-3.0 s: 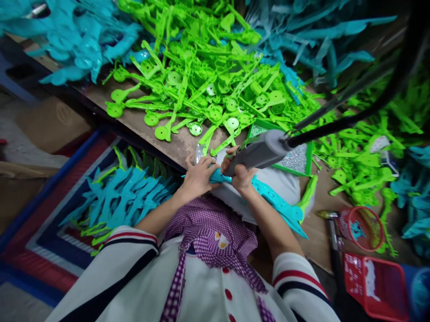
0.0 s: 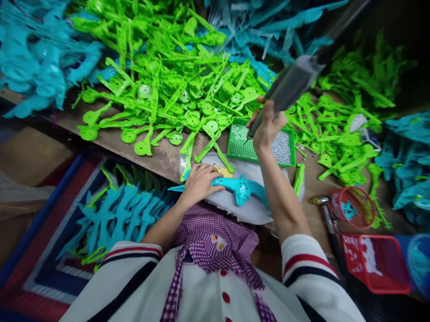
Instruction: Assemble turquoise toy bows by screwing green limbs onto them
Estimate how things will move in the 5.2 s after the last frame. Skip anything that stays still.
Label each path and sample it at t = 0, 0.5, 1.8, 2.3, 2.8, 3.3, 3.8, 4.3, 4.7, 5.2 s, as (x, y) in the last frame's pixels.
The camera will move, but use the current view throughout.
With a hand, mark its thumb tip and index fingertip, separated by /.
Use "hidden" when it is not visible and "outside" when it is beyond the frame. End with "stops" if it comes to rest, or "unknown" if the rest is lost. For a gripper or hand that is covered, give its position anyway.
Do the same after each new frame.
grey electric screwdriver: (288, 89) (269, 92) (395, 209) (386, 209) (417, 220) (380, 214) (342, 108) (299, 95) (302, 96) (411, 132)
right hand: (274, 108)/(257, 107) (258, 101)/(243, 105) (375, 221)/(326, 185) (367, 228)/(325, 190) (396, 231)/(345, 195) (349, 218)/(323, 200) (327, 130)/(298, 121) (288, 105)/(269, 105) (289, 105)/(270, 108) (375, 145)/(332, 133)

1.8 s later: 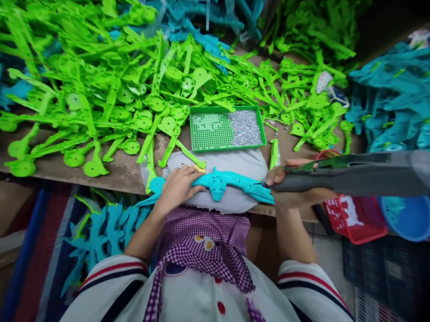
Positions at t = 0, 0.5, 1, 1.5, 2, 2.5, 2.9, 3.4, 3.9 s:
grey electric screwdriver: (349, 175) (342, 176) (376, 177) (344, 178) (280, 68) (243, 63) (245, 63) (353, 79) (412, 211)
left hand: (204, 187)/(205, 174) (204, 187)/(205, 174) (204, 185)/(204, 172) (204, 185)/(203, 172) (205, 187)/(205, 173) (206, 186)/(205, 174) (206, 185)/(205, 175) (205, 186)/(205, 173) (275, 245)/(273, 222)
right hand: (331, 194)/(285, 162) (326, 202)/(285, 167) (356, 196)/(309, 165) (313, 190)/(292, 175) (268, 100)/(245, 95) (233, 78)/(219, 83) (233, 78)/(220, 87) (316, 106)/(280, 101) (391, 235)/(315, 188)

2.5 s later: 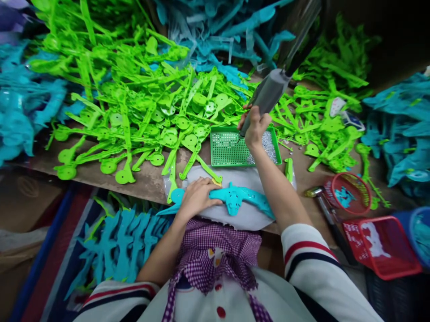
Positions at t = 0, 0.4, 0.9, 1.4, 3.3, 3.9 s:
grey electric screwdriver: (267, 96) (269, 96) (373, 125) outside (379, 236) (308, 130)
turquoise toy bow with green limbs: (232, 198) (232, 198) (234, 197) (243, 205) stops
left hand: (222, 200)/(222, 188) (223, 199)/(222, 189) (222, 200)/(222, 187) (294, 270)/(291, 244) (305, 222)/(299, 232) (330, 223)/(310, 182)
right hand: (257, 108)/(242, 109) (258, 109)/(243, 112) (340, 144)/(302, 132) (425, 273)/(337, 214) (358, 243)/(301, 204) (364, 211)/(372, 195)

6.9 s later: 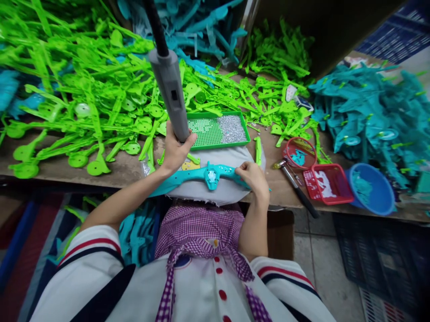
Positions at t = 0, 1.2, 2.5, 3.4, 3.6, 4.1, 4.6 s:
grey electric screwdriver: (172, 95) (122, 42) stops
turquoise toy bow with green limbs: (211, 175) (210, 176) (203, 171) (190, 171) (206, 170) (201, 173) (184, 169)
left hand: (198, 135)/(186, 126) (152, 178)/(142, 169) (128, 171)/(136, 169) (123, 180)/(126, 177) (124, 178)/(128, 177) (118, 171)/(123, 173) (90, 171)/(104, 170)
right hand: (238, 170)/(240, 174) (184, 198)/(180, 195) (166, 173)/(159, 184) (232, 166)/(230, 161) (256, 139)/(273, 130) (280, 144)/(276, 148) unknown

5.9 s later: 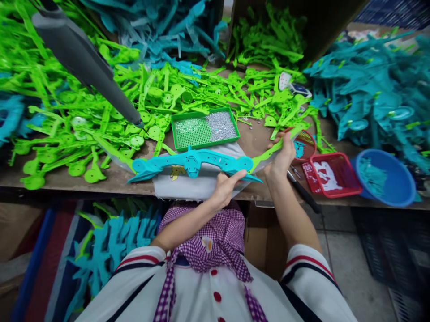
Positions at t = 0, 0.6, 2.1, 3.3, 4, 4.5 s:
turquoise toy bow with green limbs: (192, 162) (197, 158) (195, 172) (189, 181) (186, 182) (189, 177)
small hammer with black handle: (302, 191) (302, 191) (302, 191) (278, 177) (271, 177) (276, 183)
left hand: (247, 170)/(242, 169) (243, 176)/(241, 170) (185, 173)/(191, 163) (181, 192)/(192, 178) (177, 194)/(188, 179) (183, 189)/(192, 175)
right hand: (290, 130)/(280, 135) (307, 159)/(293, 162) (301, 175)/(289, 170) (273, 177)/(271, 177) (260, 177)/(257, 180) (273, 182)/(272, 191)

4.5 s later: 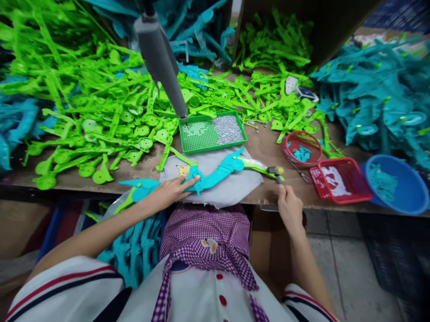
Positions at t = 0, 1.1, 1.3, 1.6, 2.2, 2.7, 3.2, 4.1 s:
turquoise toy bow with green limbs: (196, 179) (211, 171) (206, 170) (204, 175) (212, 169) (212, 169) (204, 155) (212, 161)
small hammer with black handle: (284, 188) (192, 186) (189, 181) (180, 182) (185, 180) (240, 107) (244, 117) (244, 117)
left hand: (190, 191)/(199, 177) (134, 193)/(135, 203) (134, 193)/(134, 204) (134, 193)/(134, 204) (137, 192)/(137, 201) (120, 201)/(117, 200) (82, 175)/(83, 180) unknown
right hand: (281, 187)/(279, 195) (184, 183)/(191, 183) (184, 180)/(193, 182) (168, 181)/(180, 179) (177, 179)/(187, 179) (239, 107)/(245, 107) (282, 108)/(287, 104) (273, 148)/(272, 143)

